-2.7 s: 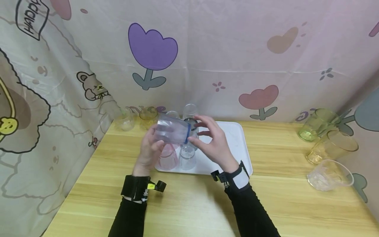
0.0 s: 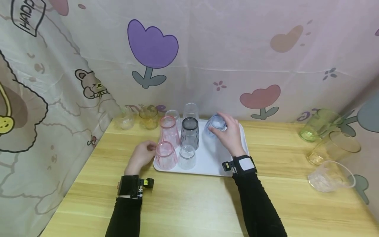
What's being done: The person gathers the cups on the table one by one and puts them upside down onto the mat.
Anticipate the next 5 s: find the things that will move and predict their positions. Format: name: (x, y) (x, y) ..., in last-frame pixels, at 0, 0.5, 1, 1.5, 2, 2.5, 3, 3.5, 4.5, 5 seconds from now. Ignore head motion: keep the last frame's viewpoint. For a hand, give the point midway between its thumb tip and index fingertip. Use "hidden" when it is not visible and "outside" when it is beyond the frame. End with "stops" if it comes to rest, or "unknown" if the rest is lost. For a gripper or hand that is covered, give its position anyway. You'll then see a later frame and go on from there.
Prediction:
blue glass cup: (214, 126) (211, 124) stops
short amber glass cup: (149, 117) (149, 117) (149, 117) (149, 117) (149, 117) (149, 117) (149, 117) (149, 115) (147, 115) (147, 108)
left hand: (158, 150) (158, 150) (158, 150) (158, 150) (154, 143) (151, 136) (145, 127) (145, 117) (145, 116) (142, 109)
right hand: (217, 120) (212, 119) (209, 118) (210, 118) (226, 120) (239, 136) (252, 143) stops

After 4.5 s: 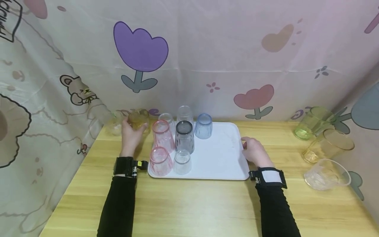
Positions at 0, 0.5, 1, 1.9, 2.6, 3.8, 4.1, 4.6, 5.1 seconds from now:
short amber glass cup: (139, 120) (138, 113) (142, 106) (197, 123) (204, 122) (211, 126) (211, 129) (208, 137) (205, 141)
left hand: (137, 120) (134, 114) (138, 108) (193, 123) (183, 118) (146, 131) (150, 137) (156, 141) (156, 142)
right hand: (247, 146) (248, 145) (242, 129) (211, 131) (214, 127) (215, 121) (213, 124) (210, 130) (207, 134)

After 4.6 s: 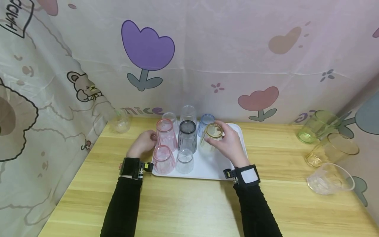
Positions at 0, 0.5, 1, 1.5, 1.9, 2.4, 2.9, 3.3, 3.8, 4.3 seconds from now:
clear smooth glass cup: (119, 120) (119, 120) (119, 120) (119, 120) (119, 120) (119, 120) (115, 117) (116, 116) (114, 114) (133, 111)
left hand: (159, 140) (159, 140) (159, 141) (153, 131) (131, 117) (114, 120) (115, 120) (115, 120) (117, 117) (130, 112)
right hand: (214, 131) (210, 134) (208, 137) (211, 134) (226, 127) (244, 139) (247, 146) (250, 149) (250, 149) (247, 147)

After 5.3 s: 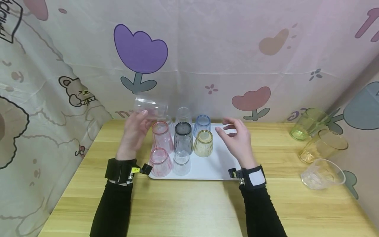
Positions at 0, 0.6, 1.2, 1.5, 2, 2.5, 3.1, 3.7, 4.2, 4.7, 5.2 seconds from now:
clear smooth glass cup: (151, 108) (181, 119) (192, 129) (195, 130) (208, 127) (213, 137) (205, 157) (202, 163) stops
left hand: (149, 108) (179, 121) (189, 129) (183, 127) (155, 117) (142, 121) (147, 134) (154, 141) (155, 142) (154, 142) (144, 127)
right hand: (224, 124) (209, 125) (199, 134) (203, 132) (219, 126) (213, 133) (204, 150) (202, 161) (201, 162) (199, 160) (203, 147)

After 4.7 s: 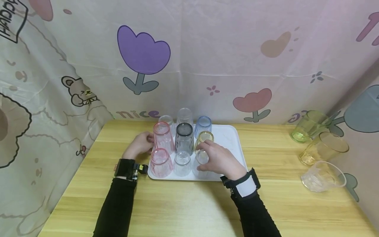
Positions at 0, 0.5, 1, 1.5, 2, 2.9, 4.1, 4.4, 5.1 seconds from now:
clear faceted glass cup: (322, 176) (322, 176) (322, 176) (322, 176) (322, 176) (323, 176) (277, 145) (255, 134) (221, 142)
left hand: (155, 142) (146, 128) (138, 127) (146, 152) (152, 162) (151, 163) (140, 155) (130, 143) (200, 145)
right hand: (200, 161) (204, 148) (240, 140) (295, 152) (337, 170) (335, 175) (293, 147) (269, 133) (233, 139)

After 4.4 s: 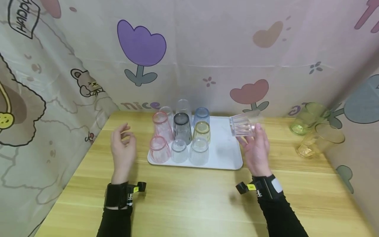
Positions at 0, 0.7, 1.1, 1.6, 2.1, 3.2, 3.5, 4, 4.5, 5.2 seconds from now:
clear faceted glass cup: (246, 124) (213, 131) (210, 135) (203, 137) (211, 120) (225, 117) (226, 120) hidden hidden (219, 120)
left hand: (130, 130) (191, 133) (201, 141) (204, 139) (210, 119) (231, 114) (231, 115) (230, 113) (232, 113) (228, 101)
right hand: (259, 123) (223, 128) (220, 130) (214, 132) (240, 124) (244, 149) stops

